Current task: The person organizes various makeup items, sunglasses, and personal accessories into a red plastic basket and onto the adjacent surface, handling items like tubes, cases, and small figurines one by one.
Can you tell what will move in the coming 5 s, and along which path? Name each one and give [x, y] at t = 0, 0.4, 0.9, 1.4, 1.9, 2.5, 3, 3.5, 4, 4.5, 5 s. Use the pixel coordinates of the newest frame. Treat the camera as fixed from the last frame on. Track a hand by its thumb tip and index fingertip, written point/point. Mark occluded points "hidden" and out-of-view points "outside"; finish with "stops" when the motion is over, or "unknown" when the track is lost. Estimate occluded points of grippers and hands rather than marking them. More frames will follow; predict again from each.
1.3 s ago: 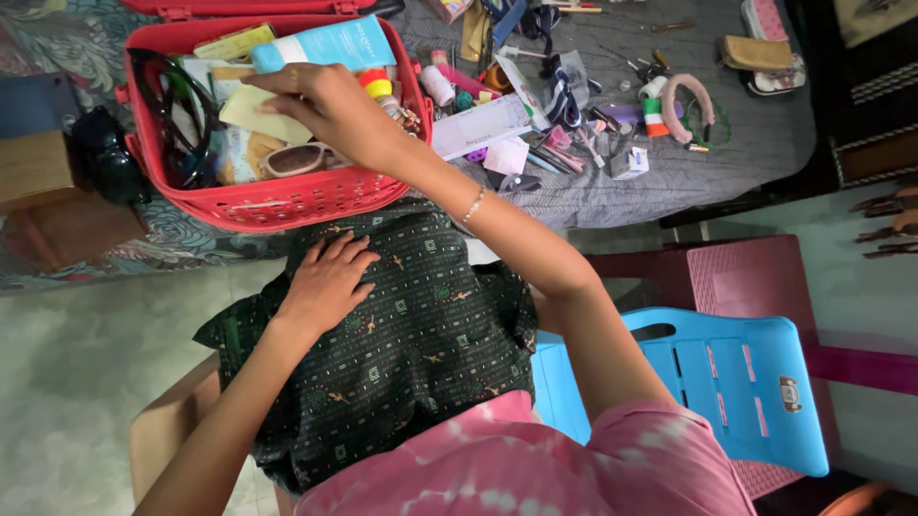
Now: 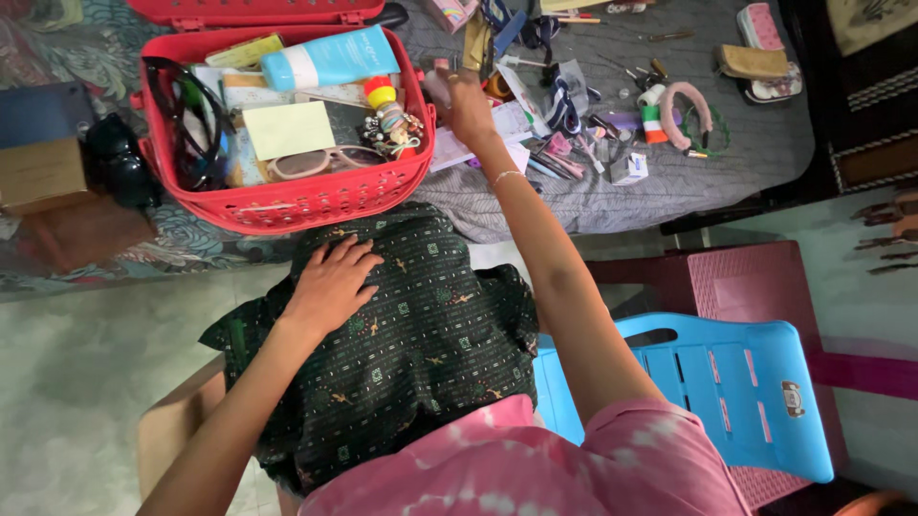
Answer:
small white bottle: [435, 87] [393, 14] [242, 79] [254, 102] [268, 109] stops
flat white rectangular packet: [488, 130] [488, 130] [488, 130] [488, 130] [488, 130] [481, 143] [532, 48] [504, 38] stops
long flat brown strip: hidden hidden [442, 88] [442, 88] [442, 88] [442, 88] [442, 88] [442, 88] [435, 84] [457, 5] [293, 63]
left hand: [373, 290]/[376, 259] [375, 290]/[377, 259] [377, 289]/[378, 259] [379, 291]/[380, 260] [315, 196]/[286, 168] [270, 106]/[261, 59] [269, 100]/[273, 61] [290, 105]/[286, 64] [294, 106]/[291, 64] [284, 102]/[276, 67] [268, 59]/[276, 30]
right hand: [438, 100]/[441, 65] [389, 34]/[402, 3] [248, 100]/[231, 62] [298, 108]/[249, 89] [428, 62]/[421, 43] [488, 162]/[476, 137] [508, 56]/[510, 46] [452, 92]/[458, 69] [427, 97]/[446, 92] [459, 20]/[456, 35] [356, 66]/[341, 50]

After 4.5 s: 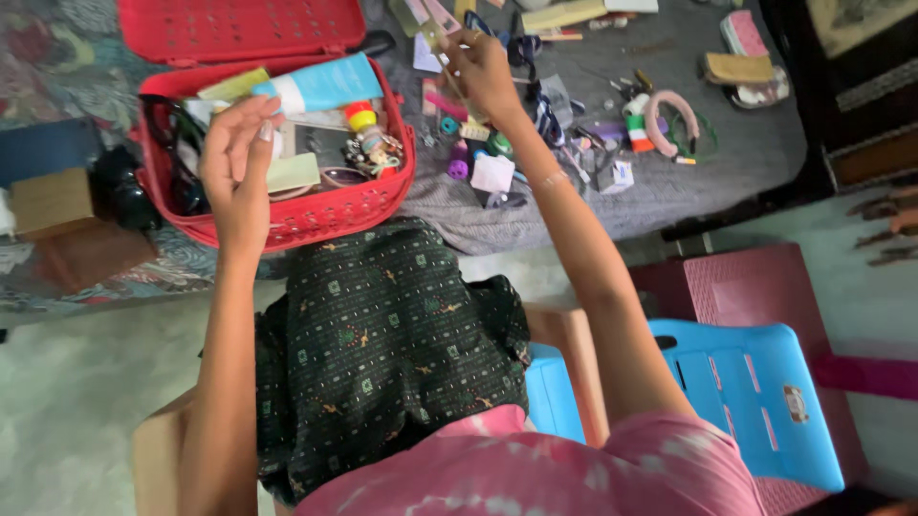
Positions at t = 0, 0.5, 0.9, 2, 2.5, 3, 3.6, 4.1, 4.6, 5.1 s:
long flat brown strip: [429, 34] [265, 95] [253, 50] [252, 65] [258, 73] [258, 73] hidden hidden hidden hidden
red plastic basket lid: [241, 27] [241, 27] [241, 27] [241, 27] [241, 27] [237, 9] [269, 150] [266, 179] [268, 183] [278, 178]
left hand: [268, 131]/[261, 99] [252, 92]/[258, 66] [213, 48]/[213, 31] [193, 77]/[193, 67] [158, 5]/[153, 3] outside [140, 111]/[175, 94] [184, 159]/[178, 124] [191, 158]/[182, 127] [196, 158]/[186, 129]
right hand: [438, 48]/[436, 61] [334, 94]/[321, 81] [323, 46]/[318, 30] [318, 55]/[313, 55] [351, 25]/[338, 13] outside/[356, 12] [358, 95]/[364, 67] [310, 150]/[299, 123] [292, 241]/[277, 156] [324, 249]/[266, 165]

